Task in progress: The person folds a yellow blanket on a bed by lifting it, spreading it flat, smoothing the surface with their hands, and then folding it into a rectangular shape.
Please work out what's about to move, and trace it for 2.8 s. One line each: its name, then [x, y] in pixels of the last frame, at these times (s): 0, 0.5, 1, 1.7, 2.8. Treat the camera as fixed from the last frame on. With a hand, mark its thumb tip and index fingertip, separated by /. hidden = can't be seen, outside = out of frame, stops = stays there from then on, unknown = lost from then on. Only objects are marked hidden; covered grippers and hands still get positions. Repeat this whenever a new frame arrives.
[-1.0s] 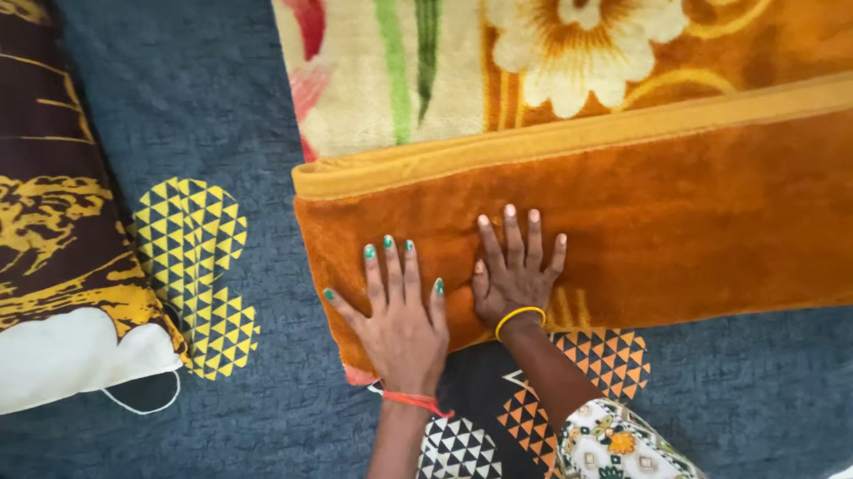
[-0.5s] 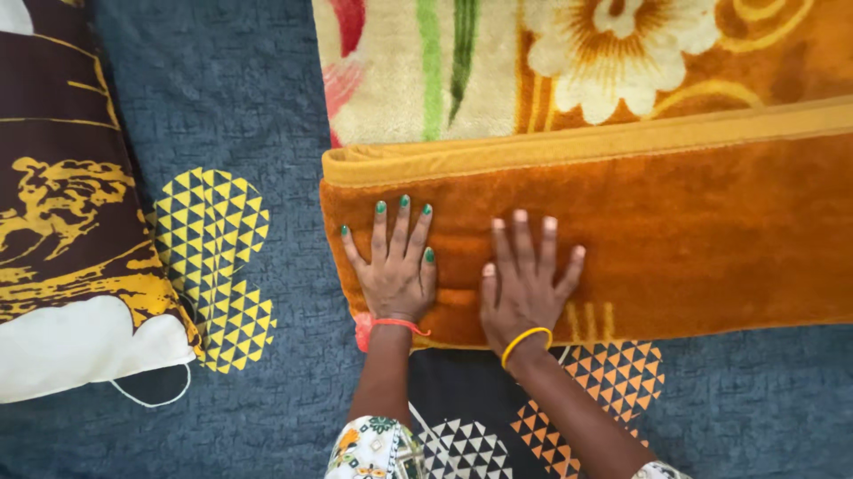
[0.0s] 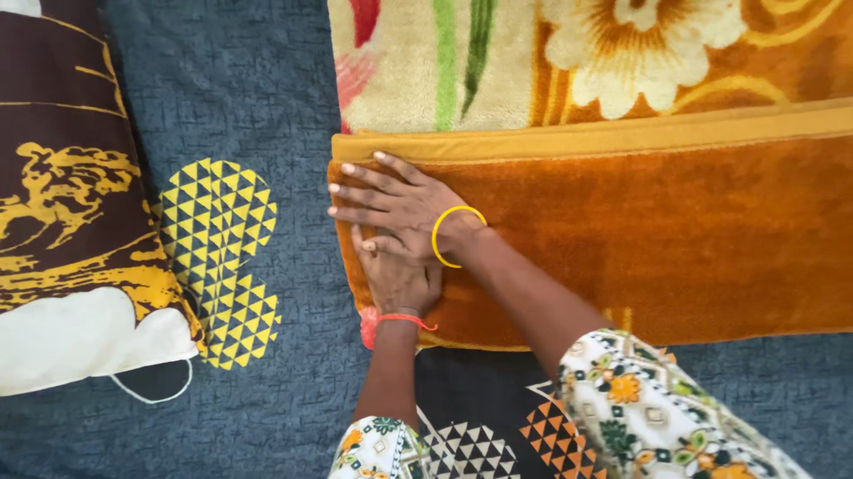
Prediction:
orange-yellow floral blanket: [637, 162] [632, 160] [614, 159] [622, 155] [650, 161]
left hand: [436, 250]/[411, 212] [420, 238]/[417, 190] [442, 265]/[431, 214] [454, 273]/[450, 230] [606, 241]/[616, 183]
right hand: [366, 251]/[332, 209] [447, 230]/[428, 176] [570, 205]/[591, 153] [771, 252]/[811, 196] [639, 255]/[650, 187]

